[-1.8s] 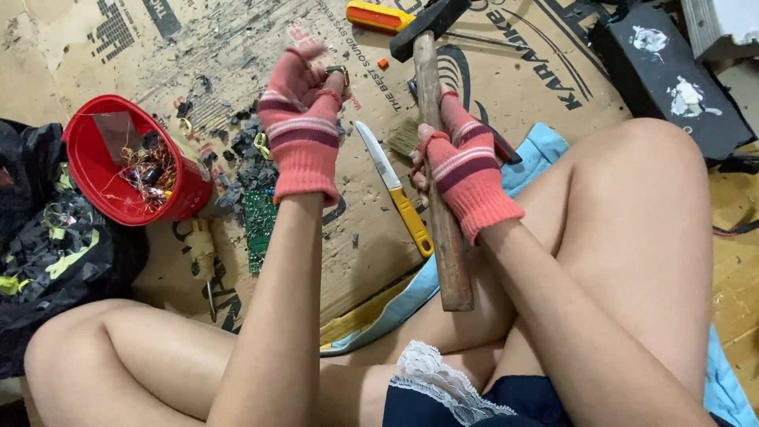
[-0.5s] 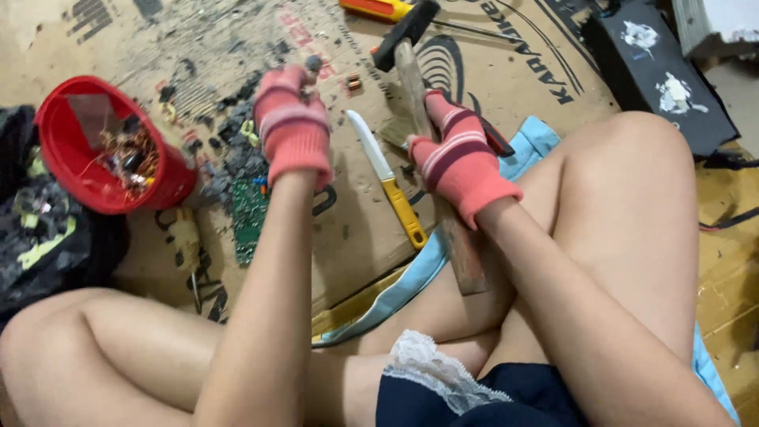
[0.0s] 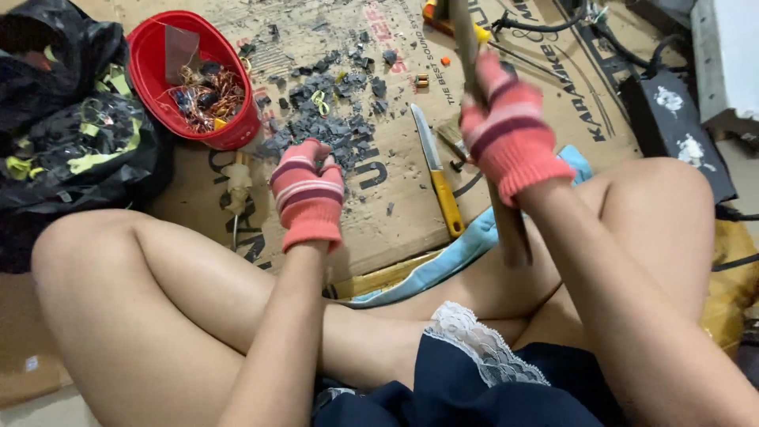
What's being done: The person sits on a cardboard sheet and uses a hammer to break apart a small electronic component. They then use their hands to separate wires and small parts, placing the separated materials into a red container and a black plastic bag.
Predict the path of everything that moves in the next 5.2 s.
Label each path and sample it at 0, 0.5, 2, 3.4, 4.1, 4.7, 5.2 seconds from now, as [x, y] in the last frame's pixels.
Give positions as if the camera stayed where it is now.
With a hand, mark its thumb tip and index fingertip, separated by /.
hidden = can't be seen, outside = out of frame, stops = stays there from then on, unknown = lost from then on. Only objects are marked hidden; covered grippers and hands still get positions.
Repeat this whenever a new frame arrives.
wooden-handled hammer: [486, 107] [484, 100] [476, 171] [503, 145] [506, 149] [482, 149] [491, 146]
small copper coil component: [422, 82] [422, 82] [422, 82] [431, 40] [439, 65] [432, 83] [424, 85]
left hand: [329, 164]/[329, 149] [328, 161]/[331, 150] [371, 72]/[370, 72] [430, 38]/[430, 45] [437, 72]/[434, 66] [432, 97]/[421, 80] [423, 82]/[427, 65]
right hand: [475, 82]/[475, 64] [471, 102]/[458, 53] [469, 143]/[471, 127] [511, 110]/[514, 83] [511, 113]/[515, 90] [481, 128]/[481, 99] [497, 118]/[484, 112]

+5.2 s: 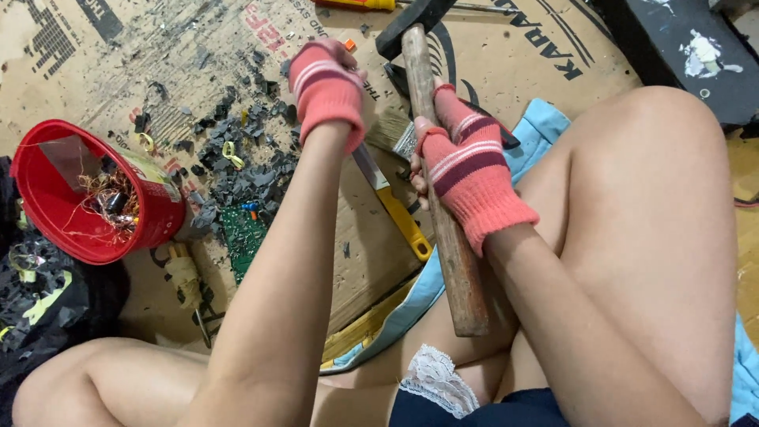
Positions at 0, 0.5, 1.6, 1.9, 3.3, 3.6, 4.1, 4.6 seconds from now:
wooden-handled hammer: [434, 148] [428, 149] [426, 150] [425, 151] [390, 138] [391, 140] [387, 137] [379, 136]
small copper coil component: [344, 80] [336, 86] [329, 79] [327, 77] [325, 90] [327, 89] [328, 82] [325, 80]
left hand: [343, 75]/[339, 53] [336, 89]/[332, 68] [336, 91]/[328, 79] [332, 90]/[323, 78] [327, 99]/[322, 80] [329, 96]/[324, 81] [322, 98]/[319, 77] [319, 84]/[315, 72]
right hand: [427, 115]/[413, 106] [417, 128]/[412, 80] [416, 126]/[406, 77] [411, 124]/[406, 75] [383, 145]/[364, 101] [383, 146]/[364, 99] [379, 134]/[342, 88] [338, 105]/[335, 115]

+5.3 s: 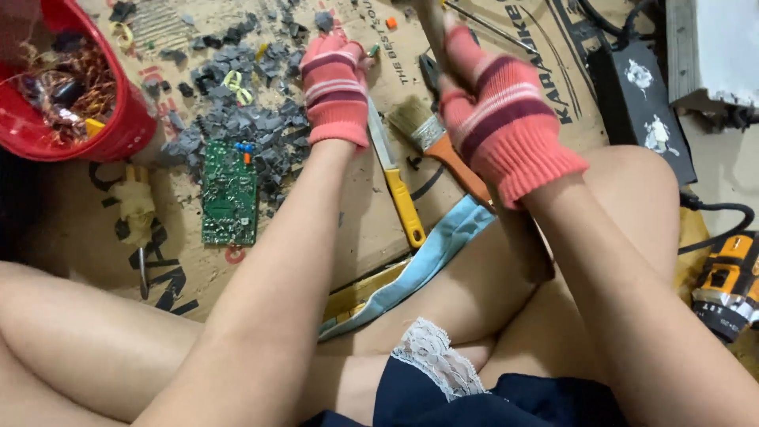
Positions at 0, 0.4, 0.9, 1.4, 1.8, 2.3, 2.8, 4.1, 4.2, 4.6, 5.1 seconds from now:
wooden-handled hammer: [474, 113] [478, 111] [466, 124] [461, 121] [469, 124] [506, 149] [496, 141] [556, 200] stops
small copper coil component: [371, 52] [381, 55] [375, 48] [364, 53] [364, 53] [364, 53] [364, 53] [364, 230] [376, 245] [392, 302] [399, 303]
left hand: [358, 62]/[361, 50] [358, 70]/[363, 57] [373, 66]/[370, 49] [342, 61]/[337, 21] [296, 155]/[284, 124] [235, 146]/[239, 124] [83, 230]/[87, 205] [350, 254]/[346, 225] [364, 292]/[356, 242] [382, 362]/[365, 296] [382, 354]/[383, 326]
right hand: [456, 92]/[437, 44] [458, 89]/[437, 31] [456, 120]/[450, 72] [454, 107]/[448, 45] [446, 111]/[436, 81] [495, 162]/[485, 117] [480, 194]/[482, 165] [388, 295]/[363, 261] [403, 326]/[384, 280] [430, 402]/[412, 395] [442, 416]/[433, 420]

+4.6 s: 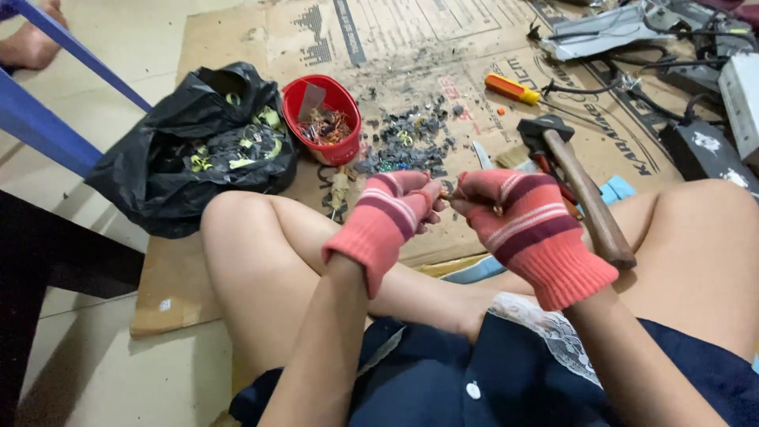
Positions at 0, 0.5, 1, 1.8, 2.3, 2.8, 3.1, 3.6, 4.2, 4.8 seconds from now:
small copper coil component: [448, 195] [453, 206] [464, 192] [467, 165] [454, 155] [463, 179] [462, 186] [460, 187] [471, 198] [451, 176]
left hand: [439, 187]/[433, 185] [440, 197]/[442, 196] [453, 179]/[459, 185] [461, 167]/[462, 170] [446, 164]/[447, 153] [454, 184]/[456, 172] [472, 191]/[466, 189] [448, 173]/[462, 185] [466, 183]/[469, 180] [449, 175]/[463, 182]
right hand: [465, 211]/[455, 206] [471, 214]/[465, 215] [488, 184]/[486, 188] [498, 179]/[500, 191] [476, 173]/[462, 166] [467, 190]/[460, 218] [475, 191]/[466, 205] [477, 189]/[475, 208] [484, 183]/[479, 200] [513, 174]/[496, 187]

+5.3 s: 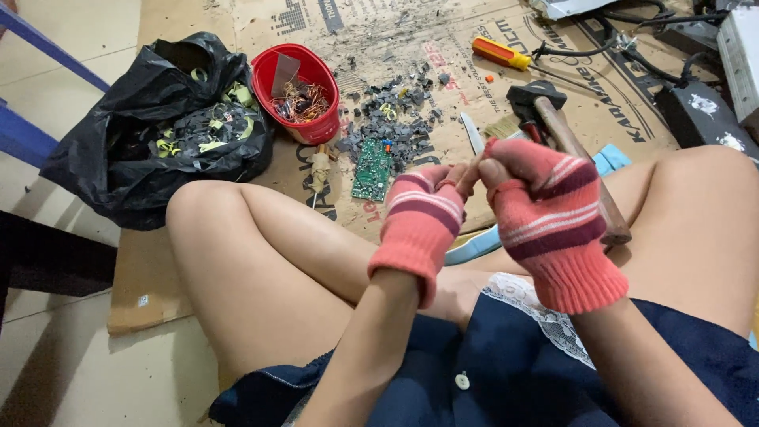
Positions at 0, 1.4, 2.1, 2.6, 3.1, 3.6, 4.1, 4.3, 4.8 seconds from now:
small copper coil component: [468, 176] [496, 203] [492, 218] [435, 146] [461, 158] [471, 170] [487, 182] [472, 177] [464, 172]
left hand: [468, 171]/[471, 179] [485, 193]/[492, 207] [488, 216]/[486, 224] [424, 143]/[432, 150] [450, 153]/[460, 179] [454, 157]/[467, 184] [474, 182]/[476, 193] [461, 161]/[473, 169] [451, 175]/[463, 180]
right hand: [489, 171]/[473, 176] [543, 103]/[547, 132] [501, 127]/[496, 129] [579, 137]/[564, 152] [488, 181]/[473, 158] [480, 165]/[470, 198] [497, 169]/[478, 202] [478, 193]/[459, 208] [473, 196]/[457, 210]

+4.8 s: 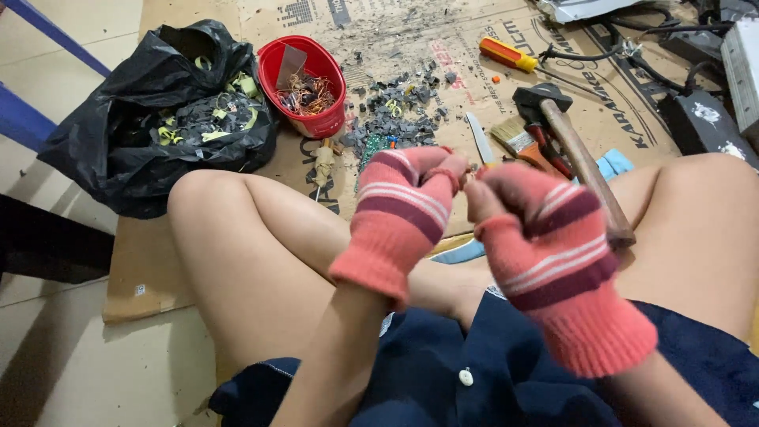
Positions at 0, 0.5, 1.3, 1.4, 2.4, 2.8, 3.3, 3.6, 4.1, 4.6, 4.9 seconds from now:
small copper coil component: [470, 170] hidden hidden hidden [463, 171] [482, 224] [488, 244] [427, 167] [392, 175] [361, 181] [278, 168]
thin copper wire strand: hidden hidden [492, 156] [490, 159] [514, 142] [538, 150] [547, 146] [511, 201] [472, 215] [402, 202] [321, 144]
left hand: [456, 172]/[468, 178] [435, 162]/[443, 173] [449, 194]/[461, 178] [447, 196]/[458, 177] [449, 174]/[456, 175] [469, 212]/[479, 231] [477, 240]/[480, 265] [411, 158]/[424, 175] [433, 203]/[440, 209] [355, 171]/[351, 186] [260, 163]/[258, 188]
right hand: [480, 194]/[463, 207] [479, 211]/[465, 230] [466, 169]/[456, 179] [463, 171]/[453, 176] [483, 139]/[473, 149] [488, 150]/[479, 179] [498, 164]/[501, 154] [469, 197]/[458, 219] [434, 201]/[418, 201] [385, 206]/[382, 219] [315, 160]/[302, 170]

